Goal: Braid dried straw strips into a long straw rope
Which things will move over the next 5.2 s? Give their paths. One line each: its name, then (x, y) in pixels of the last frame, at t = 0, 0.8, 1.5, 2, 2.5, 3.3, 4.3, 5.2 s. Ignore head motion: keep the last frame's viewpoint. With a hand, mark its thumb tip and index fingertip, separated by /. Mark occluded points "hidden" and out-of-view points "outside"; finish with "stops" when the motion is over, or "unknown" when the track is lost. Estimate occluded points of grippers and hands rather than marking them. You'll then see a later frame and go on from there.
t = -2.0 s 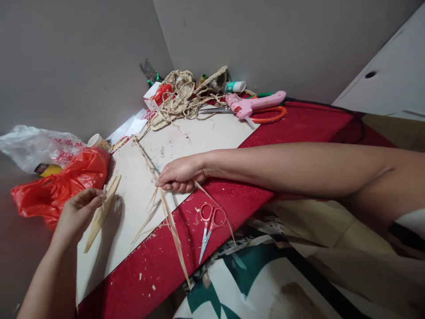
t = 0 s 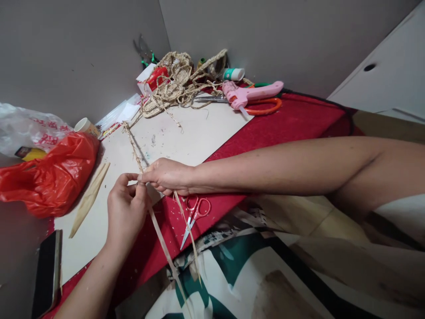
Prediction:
thin dried straw strip: (165, 248) (173, 236) (187, 222) (187, 218) (188, 203) hidden hidden hidden
left hand: (148, 182)/(144, 181) (145, 186)/(144, 176) (138, 186)/(144, 188) (144, 185)/(145, 184) (145, 178)/(146, 190) (148, 180)/(141, 193) (146, 182)/(149, 188) (145, 199)/(144, 202)
right hand: (140, 181)/(152, 180) (142, 183)/(151, 180) (146, 185)/(149, 187) (145, 185)/(149, 187) (151, 180)/(153, 189) (154, 189)/(157, 191) (144, 184)/(155, 186) (146, 186)/(146, 191)

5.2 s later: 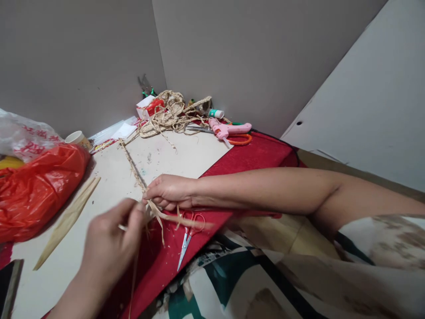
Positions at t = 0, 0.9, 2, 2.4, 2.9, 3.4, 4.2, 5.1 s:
braided straw rope: (132, 165) (135, 162) (133, 163) (135, 164) (135, 165) (136, 163) (135, 164) (109, 148)
left hand: (145, 213)/(144, 216) (151, 191)/(151, 204) (151, 194)/(152, 201) (149, 206)/(143, 222) (145, 203)/(145, 208) (154, 196)/(157, 208) (155, 196)/(150, 209) (118, 170)/(121, 170)
right hand: (145, 200)/(145, 205) (157, 191)/(161, 197) (144, 197)/(159, 202) (150, 197)/(153, 207) (150, 200)/(149, 205) (159, 200)/(164, 208) (161, 225)/(166, 226) (99, 129)/(98, 125)

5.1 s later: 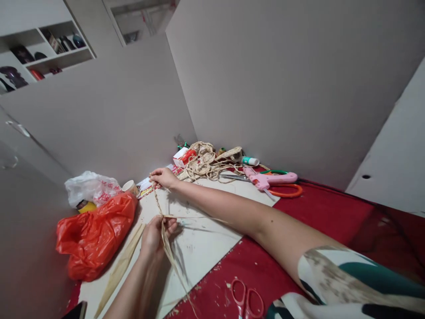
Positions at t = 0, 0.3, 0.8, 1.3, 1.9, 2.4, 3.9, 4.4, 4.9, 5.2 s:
braided straw rope: (157, 197) (162, 184) (158, 183) (172, 154) (166, 195) (168, 175) (140, 129) (155, 137) (205, 197) (211, 200)
left hand: (164, 217)/(167, 218) (168, 205)/(170, 206) (163, 207)/(167, 206) (163, 206)/(164, 206) (159, 207)/(157, 206) (158, 207)/(160, 205) (154, 205)/(156, 204) stops
right hand: (151, 181)/(151, 178) (157, 174)/(155, 172) (155, 173)/(153, 172) (172, 140)/(175, 143) (172, 206)/(175, 203) (177, 184)/(177, 183) unknown

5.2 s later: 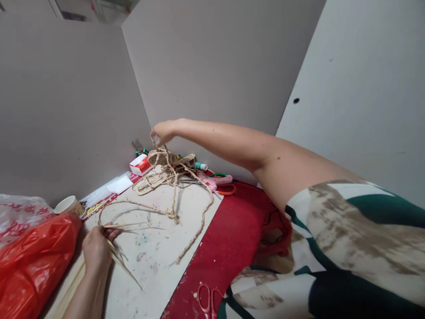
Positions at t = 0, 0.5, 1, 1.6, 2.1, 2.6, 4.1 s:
braided straw rope: (173, 208) (146, 115) (195, 198) (184, 253) stops
oval woven straw sole: hidden (165, 187) (165, 187) (167, 188) (155, 147) (158, 146) hidden
small woven straw sandal: (147, 183) (147, 183) (147, 183) (147, 183) (147, 183) (142, 182) (158, 142)
right hand: (159, 146)/(157, 140) (138, 58)/(144, 64) unknown

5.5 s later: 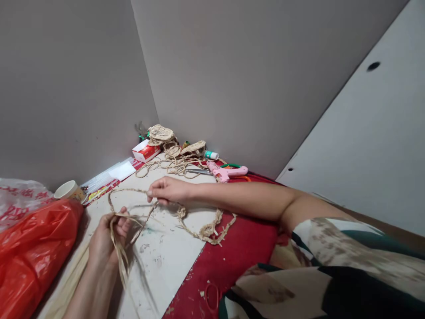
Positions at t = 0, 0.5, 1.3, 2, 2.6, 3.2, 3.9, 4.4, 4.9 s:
braided straw rope: (181, 214) (196, 232) (189, 230) (182, 220) (184, 229) (183, 234) (152, 215) (137, 125) (145, 96)
left hand: (120, 215)/(120, 211) (146, 222)/(149, 218) (170, 242)/(177, 232) (144, 215)/(149, 211) (149, 215)/(150, 226) (148, 213)/(147, 228) (124, 208)/(127, 212) (107, 210)/(104, 212) (110, 211)/(112, 211)
right hand: (148, 195)/(150, 203) (152, 218)/(160, 223) (152, 210)/(153, 218) (166, 208)/(159, 203) (167, 220)/(153, 210) (172, 214)/(157, 212) (166, 233)/(151, 223) (165, 120)/(165, 128) (168, 36)/(193, 43)

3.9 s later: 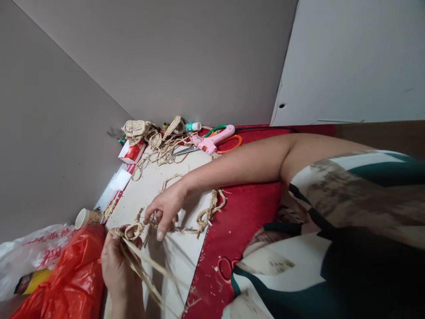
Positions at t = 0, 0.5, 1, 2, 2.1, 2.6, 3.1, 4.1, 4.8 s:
braided straw rope: (147, 226) (94, 150) (76, 122) (130, 216) (128, 219) (127, 221) (126, 213) (117, 219) (127, 216)
left hand: (119, 232)/(125, 232) (118, 229)/(117, 231) (122, 228)/(125, 226) (126, 227)/(134, 227) (125, 227)/(134, 227) (126, 227)/(131, 231) (129, 227)/(134, 226) (120, 235)/(117, 217) (137, 237)/(125, 218)
right hand: (159, 242)/(151, 231) (109, 136)/(112, 144) (32, 52)/(69, 37) (136, 212)/(133, 207) (137, 216)/(137, 214) (124, 227)/(131, 224) (128, 214)/(132, 212) (116, 217)/(121, 216) (128, 213)/(127, 217)

